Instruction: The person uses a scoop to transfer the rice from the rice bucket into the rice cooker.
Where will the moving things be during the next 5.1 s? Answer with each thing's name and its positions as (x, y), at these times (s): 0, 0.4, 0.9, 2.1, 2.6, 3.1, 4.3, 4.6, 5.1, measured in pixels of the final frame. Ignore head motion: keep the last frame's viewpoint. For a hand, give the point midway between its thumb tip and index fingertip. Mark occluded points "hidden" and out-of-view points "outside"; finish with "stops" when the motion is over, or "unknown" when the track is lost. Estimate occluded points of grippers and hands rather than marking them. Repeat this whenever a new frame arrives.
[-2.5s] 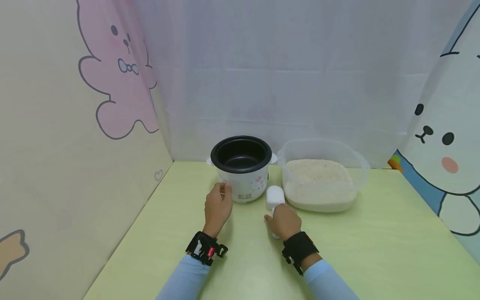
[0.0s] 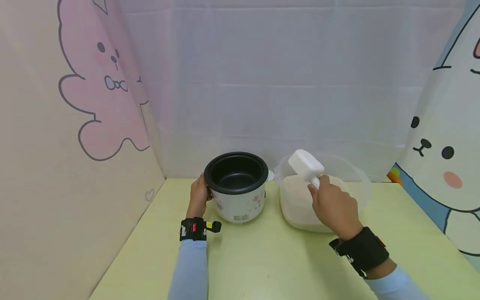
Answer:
white plastic rice scoop: (307, 167) (316, 164) (323, 173) hidden (312, 191) (306, 194) (301, 184) (302, 179) (301, 165)

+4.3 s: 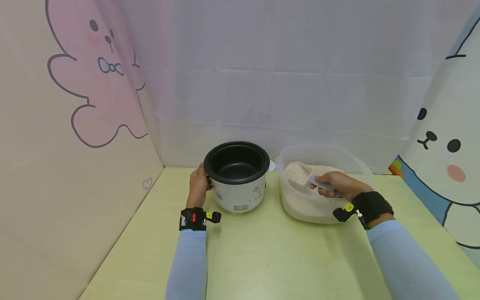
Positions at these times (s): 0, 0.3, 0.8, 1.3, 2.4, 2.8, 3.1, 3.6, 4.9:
white plastic rice scoop: (302, 176) (304, 171) (304, 157) (283, 144) (264, 142) (263, 140) (263, 139) (262, 139) (259, 138)
right hand: (312, 183) (314, 178) (310, 165) (287, 152) (267, 156) (266, 155) stops

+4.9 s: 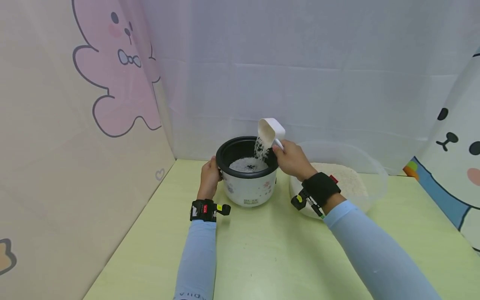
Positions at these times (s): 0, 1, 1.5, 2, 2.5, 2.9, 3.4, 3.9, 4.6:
white plastic rice scoop: (272, 133) (268, 136) (265, 139) (266, 141) (298, 139) (317, 151) (328, 166) (322, 176) (315, 180)
right hand: (274, 150) (273, 151) (273, 156) (278, 156) (307, 155) (324, 169) (331, 185) (326, 189) (318, 190)

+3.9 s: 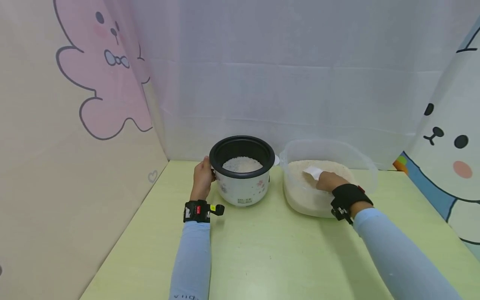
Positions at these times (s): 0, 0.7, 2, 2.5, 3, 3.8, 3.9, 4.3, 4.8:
white plastic rice scoop: (314, 173) (308, 177) (302, 174) (302, 169) (304, 164) (309, 153) (309, 150) (301, 138) (281, 136)
right hand: (319, 186) (311, 187) (307, 180) (308, 176) (310, 172) (314, 161) (314, 159) (304, 147) (281, 147)

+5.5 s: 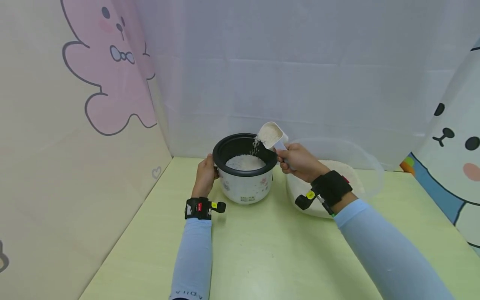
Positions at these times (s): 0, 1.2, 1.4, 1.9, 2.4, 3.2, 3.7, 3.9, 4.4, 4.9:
white plastic rice scoop: (274, 137) (263, 135) (260, 136) (252, 139) (250, 139) (266, 138) (269, 137) (268, 138) (267, 139) (273, 135)
right hand: (275, 152) (263, 152) (261, 153) (253, 151) (254, 153) (270, 153) (273, 153) (274, 154) (274, 155) (283, 152)

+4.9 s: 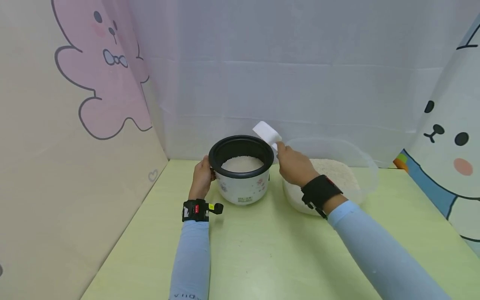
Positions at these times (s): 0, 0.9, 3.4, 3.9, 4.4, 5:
white plastic rice scoop: (269, 135) (324, 149) hidden (317, 176) (315, 178) (312, 181)
right hand: (279, 152) (333, 167) unknown

